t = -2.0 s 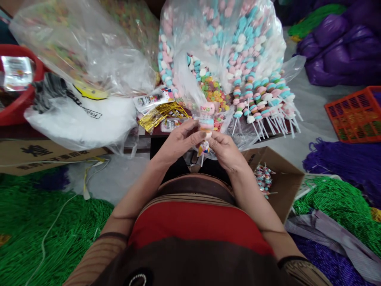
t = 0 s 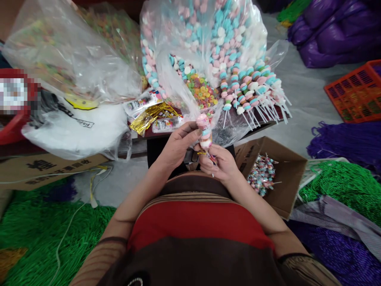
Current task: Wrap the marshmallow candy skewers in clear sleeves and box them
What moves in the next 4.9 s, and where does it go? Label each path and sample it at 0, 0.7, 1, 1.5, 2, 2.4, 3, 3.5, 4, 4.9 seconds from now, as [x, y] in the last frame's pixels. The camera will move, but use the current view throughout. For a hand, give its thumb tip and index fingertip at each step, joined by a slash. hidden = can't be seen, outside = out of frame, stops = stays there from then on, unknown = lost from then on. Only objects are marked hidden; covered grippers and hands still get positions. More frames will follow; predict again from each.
gray striped cloth: [45, 102] [45, 102] [45, 102] [45, 102] [45, 102] [45, 102] [45, 102] [43, 108] [81, 104] [164, 93]
left hand: [204, 130]/[203, 128] [202, 127]/[199, 126] [205, 131]/[202, 128] [205, 131]/[203, 126] [204, 126]/[203, 120] [211, 131]/[210, 126] [134, 120]/[139, 117] [41, 104]/[58, 113] unknown

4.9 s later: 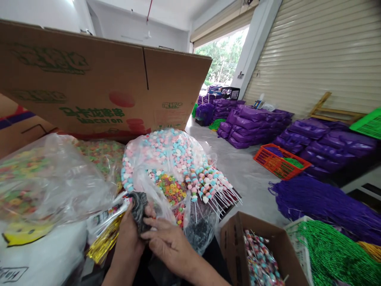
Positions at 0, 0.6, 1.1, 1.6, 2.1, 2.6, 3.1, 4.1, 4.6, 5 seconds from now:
gray striped cloth: [140, 211] [165, 275] [153, 271] [47, 231] [39, 243] stops
clear printed sleeve: [140, 236] [140, 236] [140, 236] [140, 236] [140, 236] [140, 236] [163, 226] [171, 229] [172, 233] [163, 225]
left hand: [141, 198]/[146, 204] [173, 260]/[169, 273] [147, 275]/[151, 280] [60, 224]/[38, 218] [116, 227]/[116, 226] [146, 222]/[144, 226] [157, 227]/[158, 228] [168, 234]/[166, 244] [167, 230]/[166, 242] [150, 221]/[148, 238]
right hand: [150, 244]/[139, 224] [164, 265]/[153, 254] [177, 250]/[158, 244] [174, 245]/[160, 236] [170, 251]/[156, 247] [169, 259]/[155, 258] [167, 223]/[168, 216] [178, 224]/[182, 230] [179, 223]/[184, 240] [195, 192]/[197, 190]

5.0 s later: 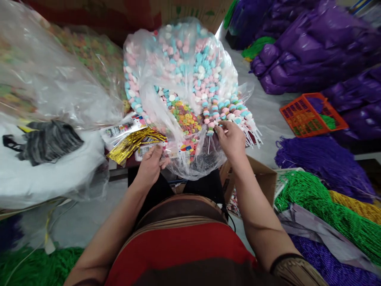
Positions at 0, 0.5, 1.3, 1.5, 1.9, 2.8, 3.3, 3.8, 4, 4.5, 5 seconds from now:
clear printed sleeve: [176, 149] [164, 149] [160, 152] [163, 154] [166, 158] [169, 151] [163, 133] [152, 139] [159, 140] [168, 138] [170, 150]
pastel marshmallow skewer: [217, 114] [217, 118] [197, 152] [198, 155] [198, 160] [192, 153] [185, 144] [182, 146] [182, 145] [179, 142] [176, 148]
left hand: [162, 143]/[160, 157] [155, 145]/[158, 156] [159, 148]/[161, 156] [162, 149]/[163, 159] [172, 154]/[172, 161] [170, 140]/[174, 143] [186, 152]/[187, 147] [176, 122]/[180, 135] [185, 128]/[185, 141] [191, 136]/[190, 145] [168, 132]/[175, 122]
right hand: [213, 125]/[214, 125] [219, 126]/[216, 133] [225, 161]/[221, 160] [229, 161]/[224, 159] [229, 163]/[225, 162] [217, 164]/[212, 163] [205, 168]/[200, 165] [202, 169]/[196, 166] [200, 172]/[195, 169] [194, 167]/[190, 167] [192, 169]/[188, 174]

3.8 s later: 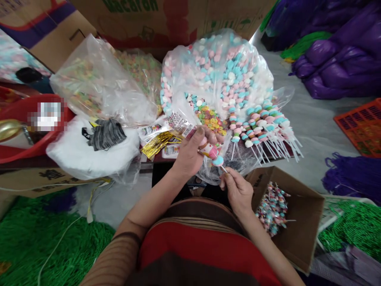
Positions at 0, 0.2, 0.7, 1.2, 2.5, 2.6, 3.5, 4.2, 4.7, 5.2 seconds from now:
clear printed sleeve: [190, 133] [194, 135] [200, 134] [200, 146] [208, 133] [207, 134] [208, 153] [216, 152] [213, 144] [151, 133]
pastel marshmallow skewer: [207, 147] [206, 146] [204, 143] [200, 148] [209, 136] [208, 137] [207, 154] [215, 153] [213, 144] [151, 135]
left hand: [206, 123]/[207, 135] [213, 129]/[211, 142] [218, 137]/[215, 147] [197, 132]/[202, 123] [219, 158]/[211, 157] [205, 148]/[211, 146] [214, 164]/[210, 174] [212, 169]/[209, 178] [201, 160]/[201, 164] [154, 138]/[159, 149]
right hand: [224, 173]/[218, 169] [222, 175]/[216, 172] [217, 170]/[212, 169] [214, 171]/[209, 175] [215, 163]/[211, 170] [215, 164]/[210, 170] [218, 166]/[213, 157] [210, 161]/[204, 156] [202, 148]/[203, 146] [181, 141]/[181, 144]

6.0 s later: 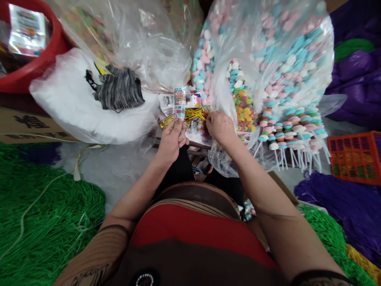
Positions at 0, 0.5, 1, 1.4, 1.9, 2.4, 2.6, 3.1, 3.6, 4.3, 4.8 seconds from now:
clear printed sleeve: [180, 106] [180, 107] [179, 107] [179, 107] [180, 107] [179, 106] [181, 105] [195, 97] [185, 95] [202, 103] [219, 113]
pastel marshmallow skewer: [180, 108] [180, 110] [180, 109] [179, 109] [180, 109] [179, 108] [181, 107] [195, 99] [185, 98] [202, 105] [218, 116]
gold twist tie: hidden hidden hidden [201, 113] [209, 118] [212, 115] [213, 114] [205, 119] [205, 110] [212, 123] [211, 124]
left hand: [182, 113]/[183, 126] [181, 114]/[183, 127] [181, 115]/[183, 128] [182, 114]/[183, 127] [182, 115]/[183, 127] [182, 114]/[184, 127] [184, 112]/[188, 124] [197, 109]/[203, 117] [186, 100]/[191, 115] [204, 118]/[205, 123] [214, 122]/[209, 134]
right hand: [208, 118]/[206, 119] [208, 116]/[206, 118] [208, 115]/[204, 118] [203, 116]/[205, 121] [209, 119]/[206, 114] [207, 116]/[209, 119] [207, 116]/[210, 121] [207, 122]/[205, 127] [215, 115]/[210, 110] [218, 126]/[216, 129] [215, 131]/[211, 135]

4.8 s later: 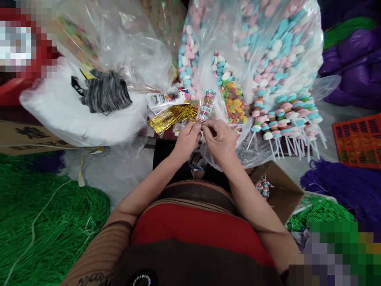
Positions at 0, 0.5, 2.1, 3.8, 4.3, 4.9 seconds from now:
clear printed sleeve: [206, 107] [218, 115] [218, 143] [296, 185] hidden hidden
pastel marshmallow skewer: [205, 110] [217, 117] [218, 143] [297, 187] hidden hidden
gold twist tie: [199, 118] [207, 129] hidden hidden hidden hidden
clear printed sleeve: [191, 130] [191, 130] [191, 130] [191, 130] [191, 130] [199, 115]
left hand: [203, 117]/[199, 129] [208, 125]/[206, 142] [210, 114]/[224, 143] [213, 151]/[218, 149] [201, 127]/[199, 122] [197, 107]/[196, 111]
right hand: [204, 126]/[201, 130] [206, 126]/[208, 134] [229, 129]/[223, 130] [304, 192]/[300, 196] [287, 176]/[287, 173] [236, 148]/[229, 144]

